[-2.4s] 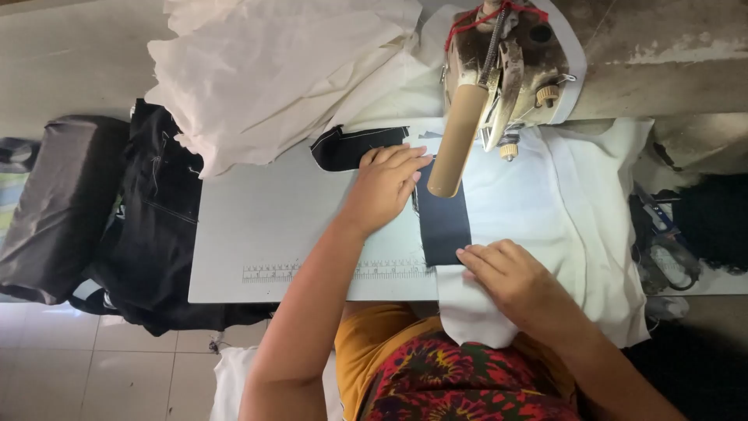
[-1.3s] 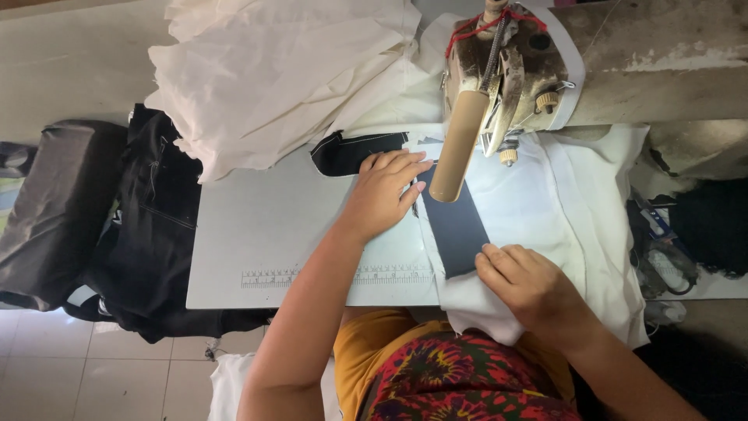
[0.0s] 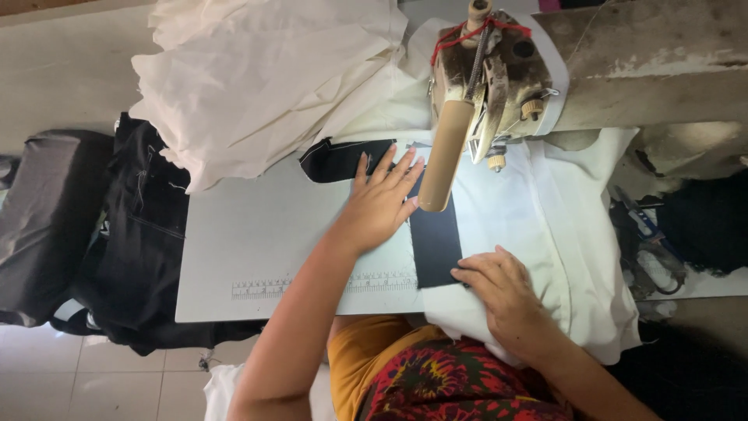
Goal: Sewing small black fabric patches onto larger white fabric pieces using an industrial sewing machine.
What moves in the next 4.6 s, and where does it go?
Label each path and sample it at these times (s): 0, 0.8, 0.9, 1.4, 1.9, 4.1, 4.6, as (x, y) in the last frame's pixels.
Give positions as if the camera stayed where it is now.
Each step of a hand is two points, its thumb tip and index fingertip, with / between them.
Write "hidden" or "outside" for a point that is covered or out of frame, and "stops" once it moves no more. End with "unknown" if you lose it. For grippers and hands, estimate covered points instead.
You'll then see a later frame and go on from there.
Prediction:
white fabric piece: (524, 228) (519, 214) (516, 213) (517, 214) (516, 207) (489, 195) (402, 137)
black fabric patch: (435, 228) (431, 221) (430, 219) (428, 208) (427, 198) (417, 126) (400, 181)
left hand: (416, 198)/(422, 162) (435, 222)/(439, 186) (438, 222)/(433, 189) (442, 278)/(435, 211) (434, 268)/(450, 242) (427, 140)/(427, 124) (411, 208)/(412, 212)
right hand: (495, 291)/(454, 273) (501, 278)/(451, 262) (482, 259)/(453, 262) (460, 259)/(453, 248) (513, 281)/(457, 249) unknown

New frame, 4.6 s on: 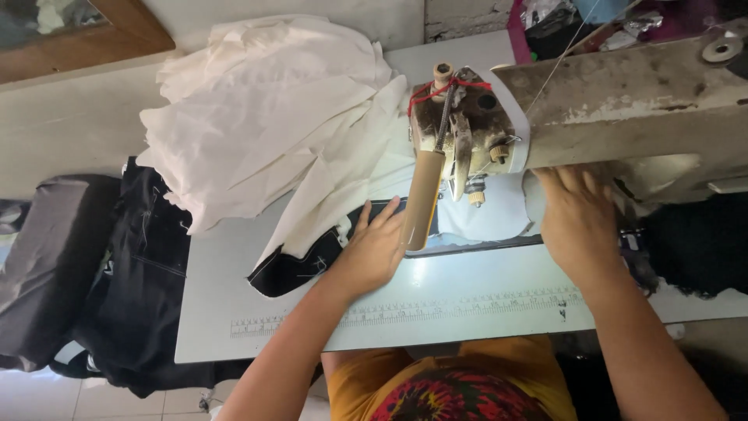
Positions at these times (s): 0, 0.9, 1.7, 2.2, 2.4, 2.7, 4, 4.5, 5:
white fabric piece: (392, 175) (380, 159) (368, 166) (370, 152) (360, 157) (344, 168) (315, 203) stops
black fabric patch: (392, 216) (418, 216) (381, 206) (378, 194) (372, 193) (361, 201) (337, 253) stops
blue-handled thread snips: (631, 240) (629, 245) (718, 239) (603, 272) (522, 269) (469, 267) (421, 280) stops
left hand: (402, 242)/(405, 245) (408, 250)/(433, 232) (403, 233)/(427, 222) (403, 223)/(416, 209) (396, 217)/(409, 202) (400, 216)/(408, 183) (436, 294)/(430, 260) (434, 292)/(434, 253) (433, 293)/(432, 260)
right hand: (560, 201)/(536, 171) (631, 245)/(645, 244) (720, 244)/(735, 243) (618, 271)/(614, 260) (521, 274)/(523, 256) (470, 280)/(476, 266) (431, 278)/(424, 271) (448, 287)/(446, 259) (451, 280)/(443, 253)

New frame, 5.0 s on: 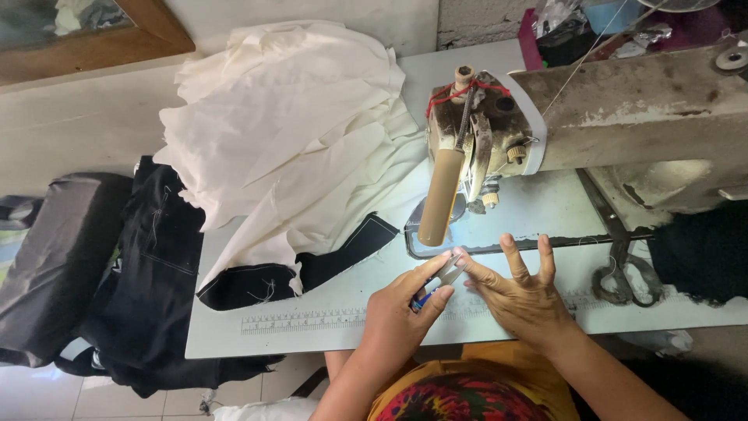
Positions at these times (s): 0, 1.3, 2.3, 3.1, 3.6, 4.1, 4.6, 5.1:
blue-handled thread snips: (435, 284) (431, 284) (411, 283) (432, 284) (433, 283) (431, 285) (430, 284) (402, 288)
left hand: (448, 292)/(447, 259) (443, 292)/(440, 262) (427, 285)/(426, 256) (445, 291)/(437, 259) (448, 289)/(439, 260) (443, 291)/(441, 266) (444, 289)/(440, 266) (420, 291)/(412, 268)
right hand: (465, 281)/(457, 253) (465, 283)/(455, 255) (468, 284)/(463, 253) (469, 283)/(451, 270) (468, 285)/(449, 273) (460, 285)/(447, 272) (462, 286)/(450, 273) (493, 275)/(491, 272)

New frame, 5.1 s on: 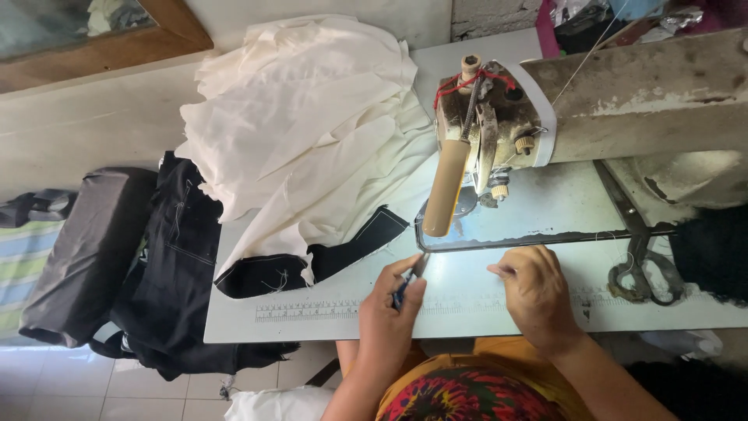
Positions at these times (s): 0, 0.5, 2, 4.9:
white fabric piece: (344, 193) (334, 194) (424, 307) outside
black fabric patch: (363, 241) (335, 256) (418, 301) hidden
blue-handled thread snips: (408, 280) (530, 285) (415, 216) (608, 239)
left hand: (425, 283)/(418, 261) (406, 248)/(396, 216) (426, 305)/(401, 266) (213, 415)/(182, 414)
right hand: (501, 269)/(499, 266) (530, 277)/(530, 275) (410, 228)/(415, 219) (590, 239)/(601, 221)

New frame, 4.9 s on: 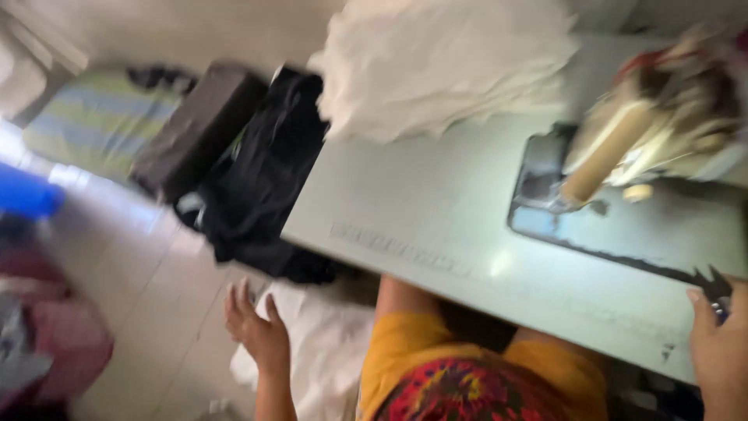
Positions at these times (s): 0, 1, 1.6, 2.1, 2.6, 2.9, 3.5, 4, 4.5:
blue-handled thread snips: (716, 298) outside outside stops
white fabric piece: hidden hidden hidden hidden (437, 67) (433, 58) (485, 292) (518, 259) (490, 236)
right hand: (693, 290)/(717, 277) outside outside outside (692, 307)/(703, 290) (700, 309)/(710, 293) (558, 291)/(554, 268) (611, 263)/(602, 244) (524, 344)/(527, 293)

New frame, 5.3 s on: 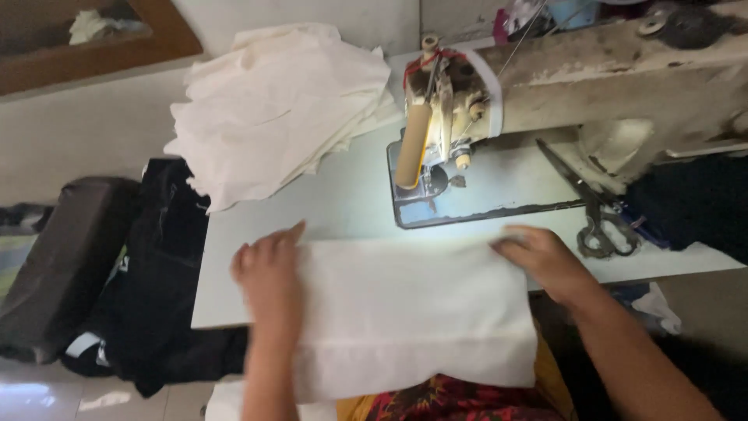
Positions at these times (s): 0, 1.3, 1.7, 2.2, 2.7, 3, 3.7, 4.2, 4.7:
white fabric piece: (411, 313) (425, 242) (397, 261) (418, 276) (418, 276) (418, 276) (418, 276) (433, 266) (431, 260)
black fabric patch: hidden (693, 198) (592, 209) (440, 238) (374, 234) (359, 232) (358, 230) (375, 225) (382, 208)
left hand: (295, 273)/(316, 246) (413, 237)/(433, 244) (432, 223)/(443, 209) (398, 250)/(398, 229) (322, 251)/(305, 239) (310, 245)/(290, 243) (315, 245)/(294, 243) (412, 247)/(419, 222) (417, 224)/(424, 206)
right hand: (502, 248)/(502, 231) (669, 195)/(682, 178) (607, 218)/(645, 204) (482, 234)/(471, 221) (422, 233)/(410, 220) (405, 234)/(395, 219) (403, 228)/(402, 220) (460, 237)/(435, 222) (462, 217)/(435, 201)

